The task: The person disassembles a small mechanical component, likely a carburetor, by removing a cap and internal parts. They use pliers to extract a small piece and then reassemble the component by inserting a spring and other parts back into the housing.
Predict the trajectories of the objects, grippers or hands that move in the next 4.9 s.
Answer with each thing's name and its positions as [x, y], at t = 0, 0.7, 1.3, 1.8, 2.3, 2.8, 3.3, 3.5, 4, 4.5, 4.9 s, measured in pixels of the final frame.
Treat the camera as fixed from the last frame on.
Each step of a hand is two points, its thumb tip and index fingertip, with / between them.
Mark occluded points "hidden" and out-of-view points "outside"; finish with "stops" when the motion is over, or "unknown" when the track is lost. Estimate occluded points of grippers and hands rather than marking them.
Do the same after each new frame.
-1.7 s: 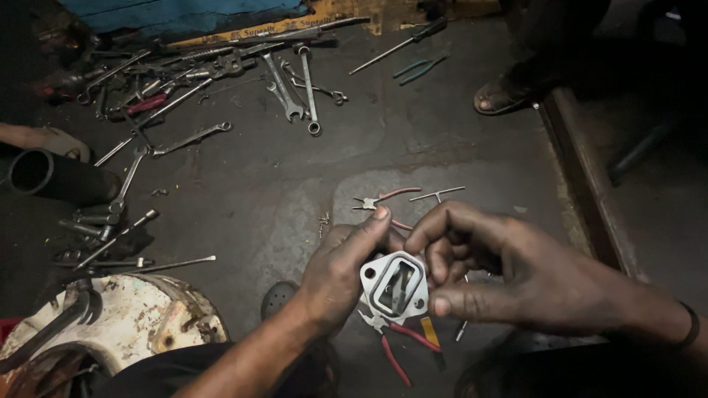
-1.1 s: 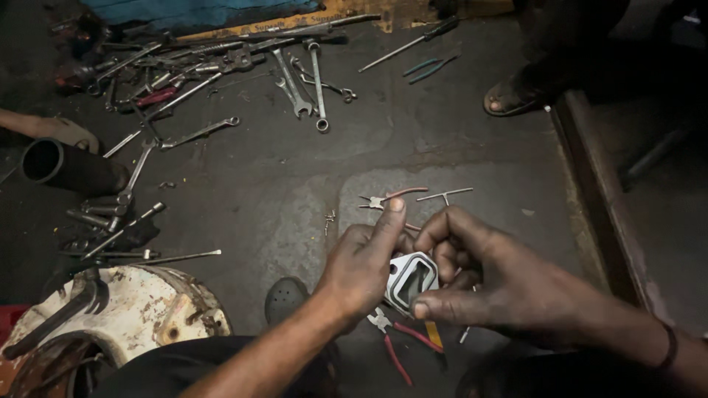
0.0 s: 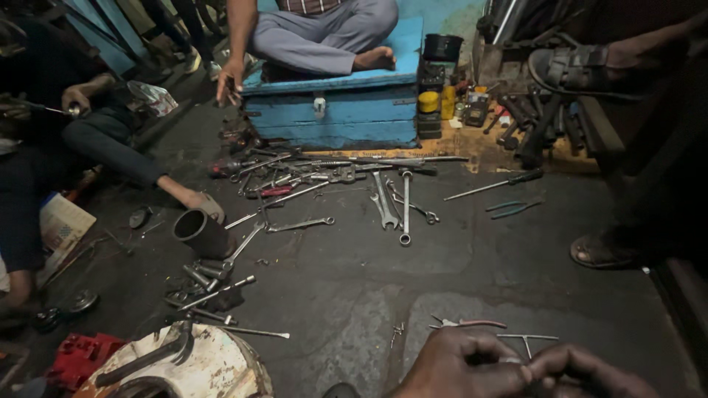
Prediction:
silver metal pump housing: [518, 376] [523, 351] [511, 329] [490, 319] [488, 317] [480, 320] [477, 306] [458, 288] [443, 276] [456, 287] [457, 284]
left hand: [513, 378]/[510, 377] [518, 303]/[505, 327] [510, 272]/[494, 295] [488, 259]/[477, 286] [493, 271]/[479, 298] [480, 261]/[498, 286] [473, 254]/[490, 277] [448, 232]/[465, 254] [429, 223]/[445, 247] [459, 241]/[456, 254] [456, 242]/[451, 248]
right hand: [557, 386]/[540, 374] [534, 338]/[525, 316] [522, 340]/[521, 302] [497, 325]/[499, 296] [511, 296]/[495, 286] [499, 315]/[501, 278] [481, 323]/[494, 276] [492, 306]/[499, 270] [506, 300]/[515, 277] [502, 299]/[511, 272] [504, 304]/[515, 274]

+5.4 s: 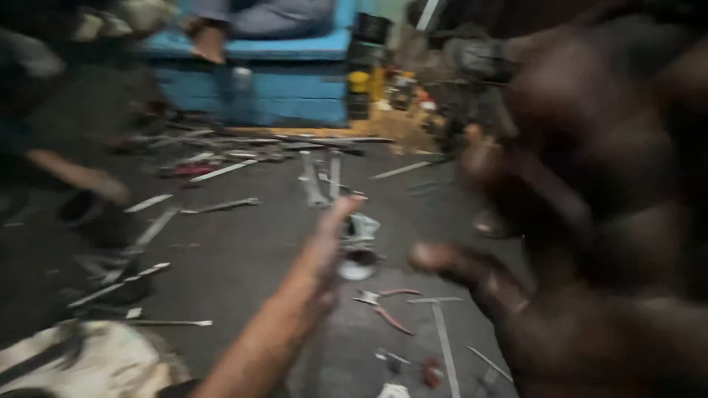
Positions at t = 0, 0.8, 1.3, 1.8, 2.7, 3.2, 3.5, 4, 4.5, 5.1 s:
silver metal pump housing: [358, 244] [319, 238] [304, 221] [300, 242] [322, 232] [357, 243] [368, 238] [384, 253] [362, 248] [337, 239]
left hand: [353, 202]/[359, 222] [319, 196]/[326, 209] [288, 185]/[302, 189] [294, 202]/[301, 211] [320, 195]/[318, 199] [366, 220]/[357, 215] [382, 232]/[371, 218] [397, 246]/[388, 230] [376, 237]/[370, 221] [350, 222]/[344, 212]

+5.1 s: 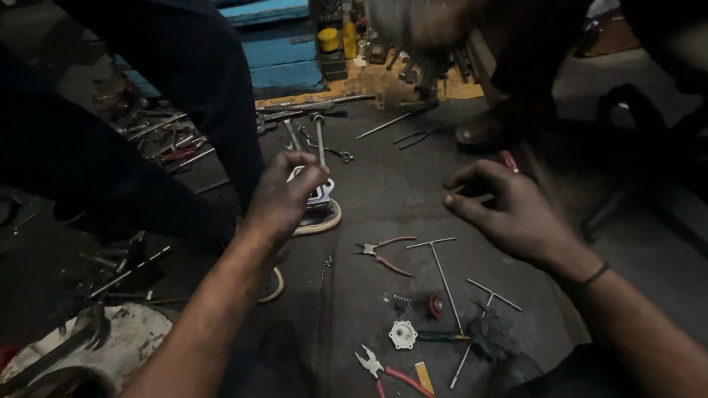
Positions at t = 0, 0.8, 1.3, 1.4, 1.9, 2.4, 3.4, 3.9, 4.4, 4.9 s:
silver metal pump housing: [313, 190] [343, 205] [365, 225] [356, 222] [331, 214] [372, 245] [380, 231] [378, 240] [393, 232] [388, 238]
left hand: [323, 171]/[316, 163] [360, 193]/[346, 174] [386, 218]/[374, 188] [374, 216]/[365, 187] [344, 201]/[337, 182] [347, 178]/[376, 187] [362, 163]/[372, 180] [347, 174]/[367, 188] [380, 184]/[387, 214] [374, 191]/[379, 220]
right hand: [450, 203]/[453, 189] [420, 229]/[422, 214] [416, 233]/[416, 214] [419, 232]/[421, 214] [398, 301]/[392, 277] [389, 238]/[381, 228] [395, 249]/[386, 215] [381, 280]/[372, 224] [394, 273]/[394, 220] [395, 280]/[391, 226]

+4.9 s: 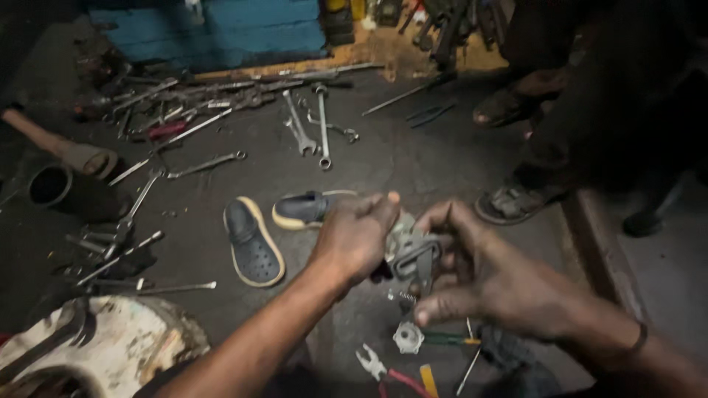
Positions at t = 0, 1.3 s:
silver metal pump housing: [410, 250] [413, 233]
left hand: [394, 191]/[399, 225] [389, 222]/[404, 222]
right hand: [420, 308]/[414, 235] [488, 218]/[431, 207]

